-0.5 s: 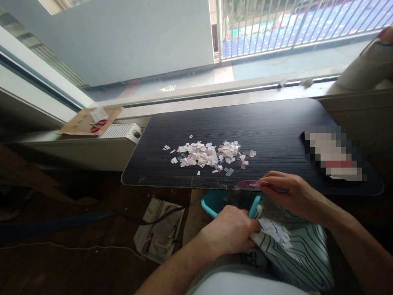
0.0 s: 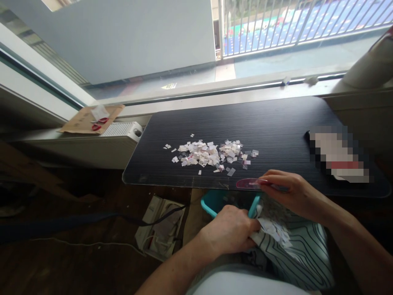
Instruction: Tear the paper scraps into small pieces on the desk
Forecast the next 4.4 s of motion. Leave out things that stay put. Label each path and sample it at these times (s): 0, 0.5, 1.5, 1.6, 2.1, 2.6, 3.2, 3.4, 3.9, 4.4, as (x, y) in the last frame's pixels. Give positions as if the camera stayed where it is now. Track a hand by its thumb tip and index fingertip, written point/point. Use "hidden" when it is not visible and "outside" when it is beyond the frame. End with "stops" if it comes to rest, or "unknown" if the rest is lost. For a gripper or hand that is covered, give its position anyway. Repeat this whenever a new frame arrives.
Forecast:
pink transparent protractor: (249, 184) (245, 169) (242, 177) (242, 168) (243, 176) (242, 187) (239, 203) (244, 200) (282, 163) (284, 199)
teal plastic bin: (230, 204) (230, 205) (231, 216) (231, 217) (224, 213) (223, 213) (226, 222) (224, 231) (220, 244) (214, 250)
striped fabric basket holding paper scraps: (290, 239) (291, 241) (299, 241) (301, 242) (289, 255) (281, 249) (285, 255) (286, 258) (286, 268) (283, 265)
left hand: (256, 241)/(252, 233) (255, 245)/(251, 237) (265, 257)/(260, 251) (265, 260)/(261, 253) (251, 261)/(248, 252) (249, 259)/(245, 249) (253, 274)/(252, 265) (253, 288)/(251, 278) outside/(253, 280) outside/(255, 266)
right hand: (262, 185)/(256, 187) (257, 174)/(251, 173) (253, 175)/(248, 177) (253, 174)/(249, 174) (254, 184)/(251, 183) (253, 191)/(250, 192) (253, 203)/(244, 203) (257, 203)/(250, 202) (292, 172)/(289, 164) (297, 210)/(292, 201)

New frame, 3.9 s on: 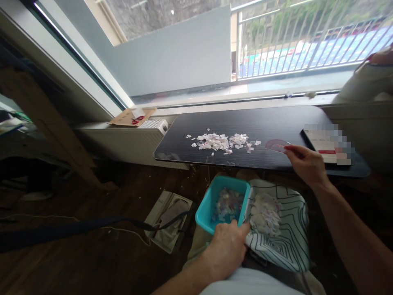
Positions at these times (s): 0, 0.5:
pink transparent protractor: (278, 146) (280, 178)
left hand: (243, 245)/(248, 233) (245, 250)/(251, 222)
right hand: (285, 151)/(284, 148) (290, 184)/(287, 181)

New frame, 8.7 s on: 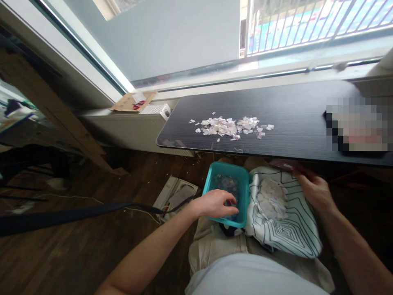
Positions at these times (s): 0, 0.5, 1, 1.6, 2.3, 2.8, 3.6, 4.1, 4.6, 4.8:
pink transparent protractor: hidden hidden (281, 165) (282, 164) (279, 165) (280, 161) (286, 129) (271, 127) (262, 136) (262, 137)
teal plastic bin: (226, 193) (224, 202) (225, 195) (223, 194) (223, 184) (227, 179) (218, 177) (216, 176) (227, 176) (231, 176)
striped fabric basket holding paper scraps: (282, 210) (282, 210) (281, 211) (281, 209) (277, 210) (276, 201) (271, 193) (267, 187) (282, 189) (289, 192)
left hand: (239, 213)/(238, 208) (245, 217)/(243, 203) (253, 210)/(246, 204) (250, 214)/(250, 189) (238, 220)/(252, 210) (248, 214)/(244, 210) (238, 215)/(232, 211) (233, 209)/(231, 206) (249, 211)/(243, 207) (255, 214)/(248, 209)

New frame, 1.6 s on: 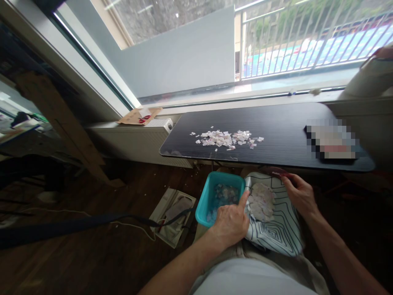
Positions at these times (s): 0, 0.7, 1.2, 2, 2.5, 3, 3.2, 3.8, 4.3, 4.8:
pink transparent protractor: (273, 171) (271, 172) (271, 168) (272, 140) (261, 139) (253, 147) (253, 148) (245, 142) (238, 138) (242, 138)
teal plastic bin: (220, 199) (221, 190) (224, 185) (216, 183) (214, 183) (224, 182) (228, 183) (226, 182) (213, 183) (213, 183)
striped fabric basket holding paper scraps: (273, 211) (269, 212) (268, 203) (263, 196) (260, 191) (272, 192) (278, 194) (275, 193) (259, 192) (259, 191)
left hand: (246, 218)/(245, 194) (235, 223)/(248, 214) (244, 218)/(240, 214) (235, 218)/(229, 215) (230, 214)/(228, 210) (245, 214)/(239, 210) (250, 216)/(244, 212) (247, 216)/(241, 212) (233, 212)/(229, 211) (233, 213)/(229, 211)
right hand: (283, 178)/(280, 177) (276, 176)/(273, 174) (279, 174)/(275, 171) (281, 145)/(284, 142) (269, 142)/(269, 140) (261, 147)/(261, 146) (261, 150)/(260, 148) (253, 144)/(252, 143) (247, 139)/(245, 138) (248, 138)/(246, 138)

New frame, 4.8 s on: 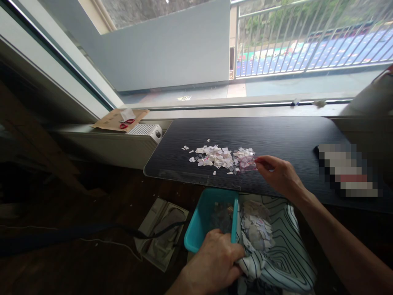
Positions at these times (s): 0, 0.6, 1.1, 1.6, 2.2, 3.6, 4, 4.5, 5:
pink transparent protractor: (248, 163) (252, 162) (247, 163) (262, 178) (264, 183) (276, 166) (273, 171) (273, 175) (274, 181)
teal plastic bin: (212, 219) (211, 220) (210, 221) (212, 220) (215, 221) (244, 221) (246, 221) (246, 221) (218, 217)
striped fabric basket holding paper scraps: (273, 240) (272, 240) (271, 241) (273, 241) (277, 243) (315, 256) (319, 256) (319, 256) (278, 241)
left hand: (240, 269)/(235, 265) (240, 269)/(235, 267) (239, 270)/(235, 267) (241, 267)/(236, 265) (245, 268)/(241, 266) (275, 287)/(267, 278) (277, 286)/(268, 277) (278, 286)/(267, 276) (242, 262)/(240, 262)
right hand: (255, 165)/(252, 163) (260, 163)/(256, 162) (258, 165)/(254, 162) (273, 177)/(268, 176) (278, 183)/(273, 182) (288, 166)/(283, 163) (286, 173)/(280, 169) (286, 177)/(280, 173) (287, 180)/(281, 178)

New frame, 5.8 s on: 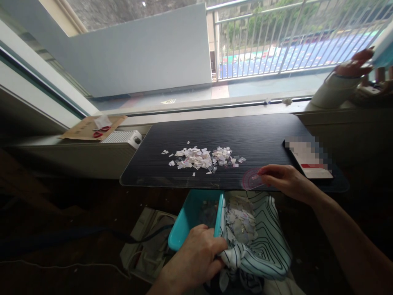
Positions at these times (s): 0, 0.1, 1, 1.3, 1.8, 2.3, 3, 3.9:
pink transparent protractor: (252, 179) (251, 175) (244, 163) (245, 164) (252, 169) (258, 178) (247, 149) (250, 162)
teal plastic bin: (198, 218) (199, 218) (203, 218) (202, 218) (202, 217) (203, 222) (222, 215) (231, 210)
striped fabric basket holding paper scraps: (255, 233) (255, 232) (261, 235) (260, 235) (258, 232) (261, 237) (283, 236) (293, 243)
left hand: (222, 259)/(221, 258) (223, 259)/(221, 258) (228, 264)/(222, 261) (227, 262)/(223, 261) (226, 260)/(224, 260) (232, 266)/(229, 263) (250, 271)/(243, 262) (254, 257)/(249, 251)
right hand: (260, 178)/(256, 177) (261, 174)/(257, 173) (251, 163)/(248, 160) (253, 164)/(250, 162) (262, 170)/(258, 169) (268, 180)/(264, 177) (254, 150)/(249, 149) (261, 163)/(257, 162)

